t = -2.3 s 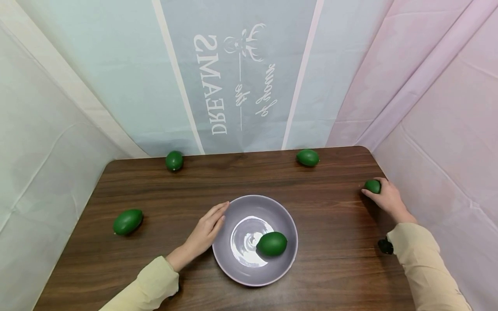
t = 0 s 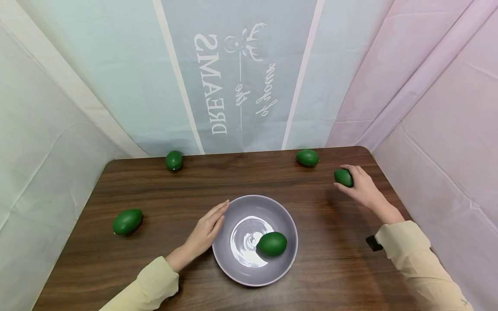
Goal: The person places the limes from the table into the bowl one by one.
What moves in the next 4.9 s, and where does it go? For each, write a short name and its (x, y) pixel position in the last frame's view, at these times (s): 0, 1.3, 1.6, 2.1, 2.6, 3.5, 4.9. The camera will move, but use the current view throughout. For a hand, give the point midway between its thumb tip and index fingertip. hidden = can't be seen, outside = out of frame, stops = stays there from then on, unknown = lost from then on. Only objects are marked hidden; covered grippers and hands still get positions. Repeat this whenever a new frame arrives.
green lime: (344, 178) (331, 178) (327, 180) (322, 183) (314, 186) (302, 193) (286, 206)
right hand: (344, 176) (329, 177) (326, 178) (320, 181) (312, 185) (299, 193) (281, 209)

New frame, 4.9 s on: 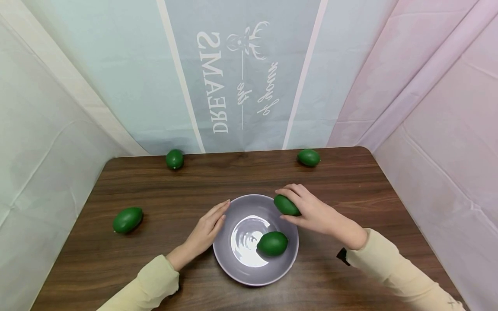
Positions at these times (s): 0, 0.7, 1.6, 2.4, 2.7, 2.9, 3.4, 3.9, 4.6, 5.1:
green lime: (287, 206) (279, 212) (274, 220) (270, 225) (269, 228) (263, 232) stops
right hand: (282, 208) (275, 214) (270, 222) (265, 228) (265, 230) (265, 232) (266, 230) (271, 220) (281, 205) (288, 198)

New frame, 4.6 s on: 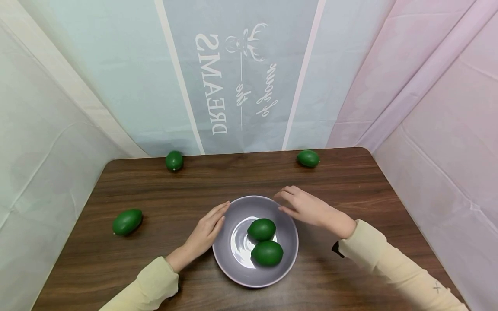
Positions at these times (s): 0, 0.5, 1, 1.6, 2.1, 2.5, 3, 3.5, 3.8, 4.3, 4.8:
right hand: (281, 206) (287, 199) (293, 195) (299, 189) (302, 184) (303, 178) (304, 171) (306, 165) (308, 162) (310, 158) (312, 155)

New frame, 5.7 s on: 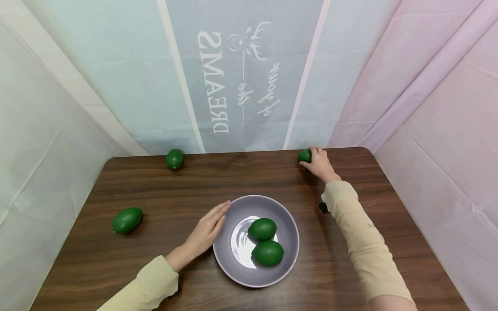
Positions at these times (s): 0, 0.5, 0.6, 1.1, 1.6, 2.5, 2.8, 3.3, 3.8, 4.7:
green lime: (306, 156) (304, 159) (304, 160) (305, 163) (306, 166) (307, 169) (306, 170) (305, 173) (305, 174) (302, 179)
right hand: (310, 154) (308, 159) (307, 160) (308, 162) (309, 165) (309, 168) (308, 170) (305, 173) (305, 174) (301, 179)

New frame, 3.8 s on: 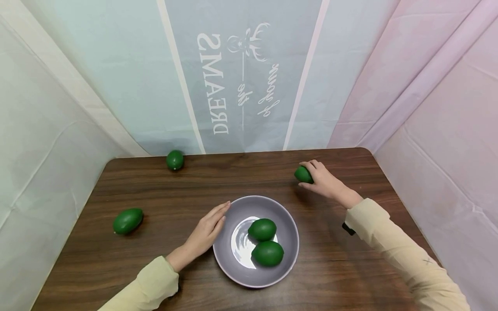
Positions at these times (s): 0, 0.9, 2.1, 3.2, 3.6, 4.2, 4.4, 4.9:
green lime: (304, 175) (302, 179) (292, 188) (279, 201) (274, 207) (266, 217) (263, 220) (257, 228)
right hand: (304, 175) (301, 179) (289, 189) (276, 204) (270, 212) (262, 221) (258, 225) (253, 233)

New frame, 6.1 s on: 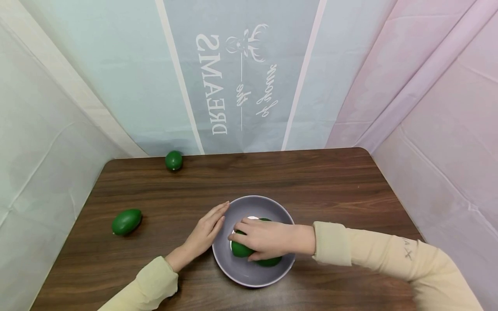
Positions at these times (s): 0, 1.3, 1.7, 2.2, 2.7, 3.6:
green lime: (244, 244) (240, 254) (240, 257) (238, 256) (235, 250) (235, 250)
right hand: (241, 252) (240, 263) (241, 264) (244, 256) (249, 242) (259, 227)

